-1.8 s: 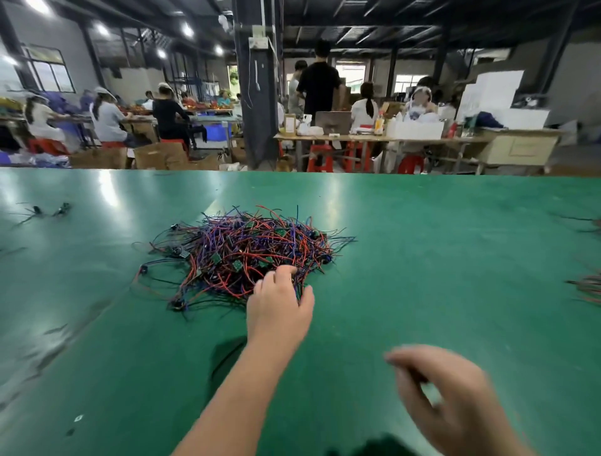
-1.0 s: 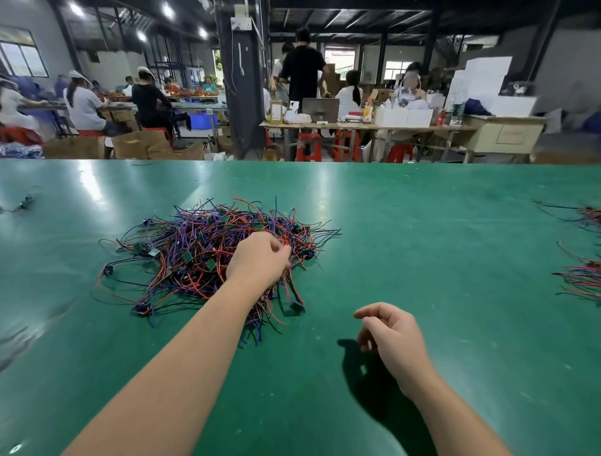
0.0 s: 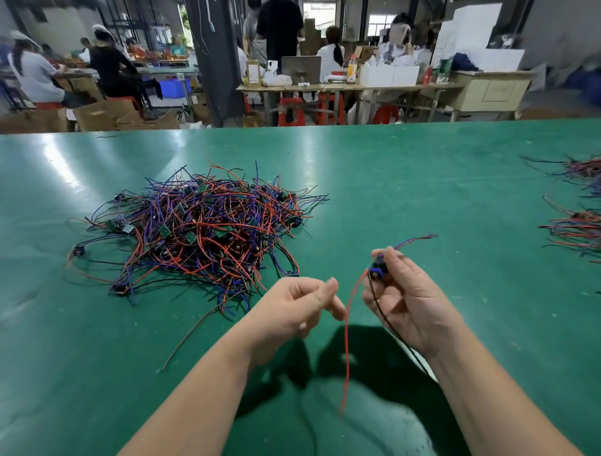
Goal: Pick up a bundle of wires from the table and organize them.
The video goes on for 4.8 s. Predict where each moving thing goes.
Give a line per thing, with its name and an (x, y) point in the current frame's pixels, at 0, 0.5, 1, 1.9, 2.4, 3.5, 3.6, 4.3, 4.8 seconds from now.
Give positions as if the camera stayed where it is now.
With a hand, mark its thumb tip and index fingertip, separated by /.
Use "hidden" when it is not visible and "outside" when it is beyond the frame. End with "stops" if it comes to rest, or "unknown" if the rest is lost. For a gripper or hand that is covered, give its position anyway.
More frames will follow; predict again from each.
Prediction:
small circuit board with red, black, blue and brown wires: (378, 269) (338, 317) (344, 334) (373, 274) (356, 317) (410, 257) (424, 258) stops
small circuit board with red, black, blue and brown wires: (292, 275) (292, 275) (292, 275) (292, 275) (292, 275) (292, 275) (295, 272) (319, 255) (342, 273)
left hand: (347, 278)/(343, 313) (357, 317)/(354, 324) (357, 324)/(370, 324) (348, 301)/(360, 278) (368, 320)/(368, 330) (296, 282)/(302, 257) (291, 282)/(301, 251) (320, 260)/(319, 256) (339, 279)/(353, 283)
right hand: (382, 253)/(376, 255) (351, 267)/(357, 278) (386, 242)/(388, 250) (366, 254)/(358, 251) (368, 261)/(369, 262) (406, 267)/(409, 259) (421, 267)/(422, 263) (360, 281)/(349, 280) (348, 269)/(335, 256)

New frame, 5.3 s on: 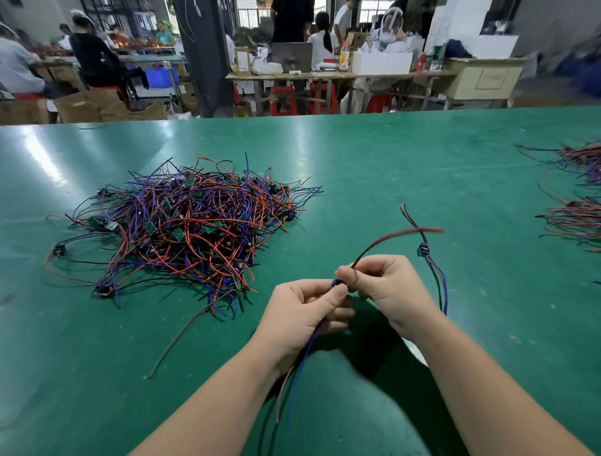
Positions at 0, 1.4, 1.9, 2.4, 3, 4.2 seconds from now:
small circuit board with red, black, blue and brown wires: (338, 285) (352, 267) (353, 300) (345, 299) (425, 232) (435, 251)
left hand: (350, 291)/(351, 292) (352, 298)/(363, 288) (362, 311)/(359, 320) (356, 304)/(352, 315) (323, 278)/(333, 282) (292, 254)/(289, 249)
right hand: (336, 272)/(339, 283) (362, 250)/(356, 246) (346, 269)/(350, 274) (409, 227)/(414, 229) (418, 234)/(423, 222) (345, 280)/(337, 244)

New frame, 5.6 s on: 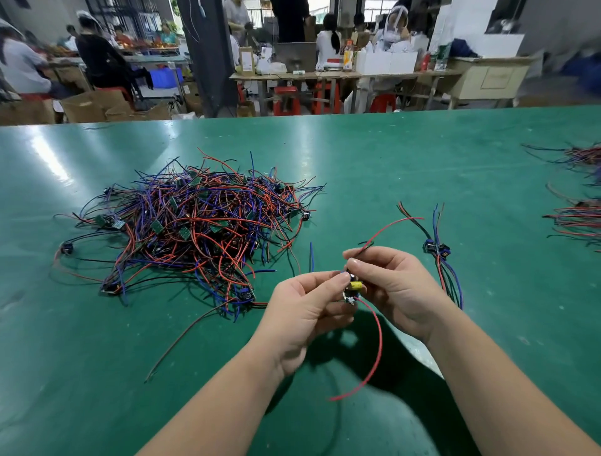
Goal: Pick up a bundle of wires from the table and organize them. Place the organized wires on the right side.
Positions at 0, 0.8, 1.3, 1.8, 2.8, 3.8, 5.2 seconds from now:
circuit board with yellow part and red and black wires: (354, 288) (358, 318) (365, 352) (336, 264) (376, 255) (331, 207) (331, 207)
small circuit board with red, black, blue and brown wires: hidden (279, 300) (279, 300) hidden hidden (269, 285) (344, 298)
left hand: (351, 280)/(353, 280) (368, 312)/(364, 312) (376, 347)/(390, 334) (327, 264)/(320, 254) (339, 281)/(340, 251) (294, 264)/(292, 268) (352, 297)/(351, 308)
right hand: (349, 267)/(343, 258) (401, 235)/(409, 237) (403, 230)/(414, 242) (353, 268)/(342, 254) (388, 236)/(385, 234) (338, 275)/(322, 273) (334, 277)/(338, 279)

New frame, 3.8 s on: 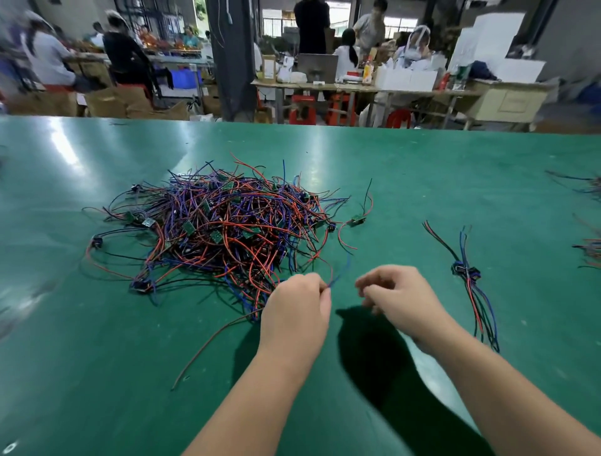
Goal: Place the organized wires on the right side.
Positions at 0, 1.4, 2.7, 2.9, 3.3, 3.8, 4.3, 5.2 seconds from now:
small circuit board with red, black, blue and brown wires: (305, 299) (385, 320) (393, 291) (386, 300) (393, 346) (365, 296) (492, 232) (497, 284)
left hand: (328, 278)/(324, 282) (389, 318)/(389, 329) (377, 304)/(376, 289) (387, 300)/(381, 295) (396, 350)/(398, 350) (364, 288)/(368, 293) (300, 267)/(307, 245) (326, 254)/(322, 242)
right hand: (369, 292)/(355, 290) (369, 295)/(374, 298) (389, 274)/(380, 266) (377, 284)/(378, 286) (426, 259)/(438, 267) (362, 302)/(364, 295) (479, 238)/(490, 234) (372, 292)/(364, 282)

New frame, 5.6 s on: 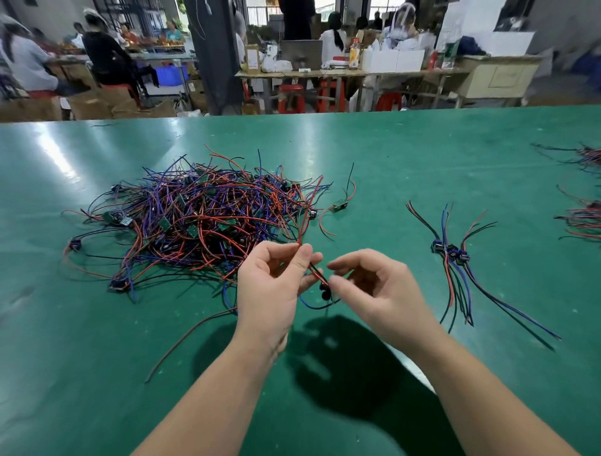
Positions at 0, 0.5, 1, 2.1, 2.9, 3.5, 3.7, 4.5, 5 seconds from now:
small circuit board with red, black, blue and brown wires: (326, 291) (358, 269) (348, 279) (370, 329) (349, 274) (367, 317) (375, 347) (374, 259) (440, 249)
left hand: (308, 246)/(300, 250) (316, 252)/(323, 258) (364, 283)/(363, 291) (380, 337)/(377, 335) (369, 282)/(343, 271) (372, 312)/(366, 309) (382, 343)/(374, 336) (336, 278)/(340, 280) (262, 260)/(252, 237)
right hand: (327, 281)/(326, 271) (357, 257)/(346, 246) (347, 267)/(333, 269) (415, 235)/(420, 241) (360, 255)/(356, 258) (380, 246)/(384, 251) (402, 243)/(408, 242) (365, 265)/(362, 252) (434, 257)/(442, 269)

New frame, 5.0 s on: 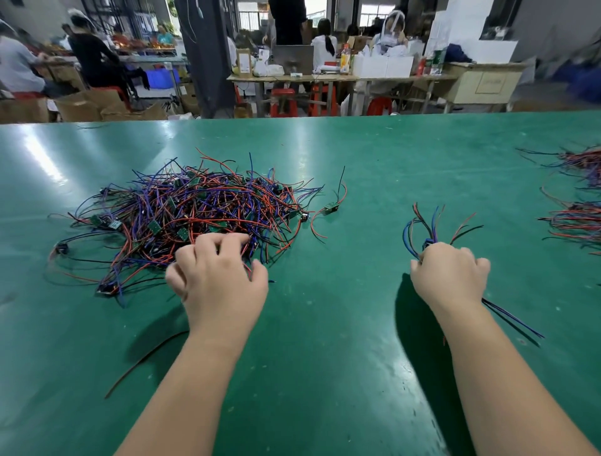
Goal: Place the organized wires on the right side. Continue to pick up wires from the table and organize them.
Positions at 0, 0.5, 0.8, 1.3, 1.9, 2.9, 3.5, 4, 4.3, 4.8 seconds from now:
small circuit board with red, black, blue and brown wires: hidden hidden hidden (314, 269) (321, 259) (325, 276) (334, 292) (339, 296) (349, 325) (347, 328)
left hand: (254, 262)/(243, 240) (229, 270)/(230, 283) (235, 251)/(239, 273) (369, 324)/(359, 327) (321, 259)/(330, 250) (324, 268)/(329, 252) (345, 289)/(333, 291) (350, 293)/(345, 294) (365, 321)/(359, 327) (360, 329)/(366, 315)
right hand: (423, 258)/(431, 269) (395, 257)/(398, 242) (376, 258)/(362, 251) (322, 271)/(313, 266) (331, 274)/(325, 259) (331, 262)/(315, 260) (331, 273)/(335, 273) (338, 274)/(335, 275) (391, 235)/(398, 239) (400, 242)/(411, 254)

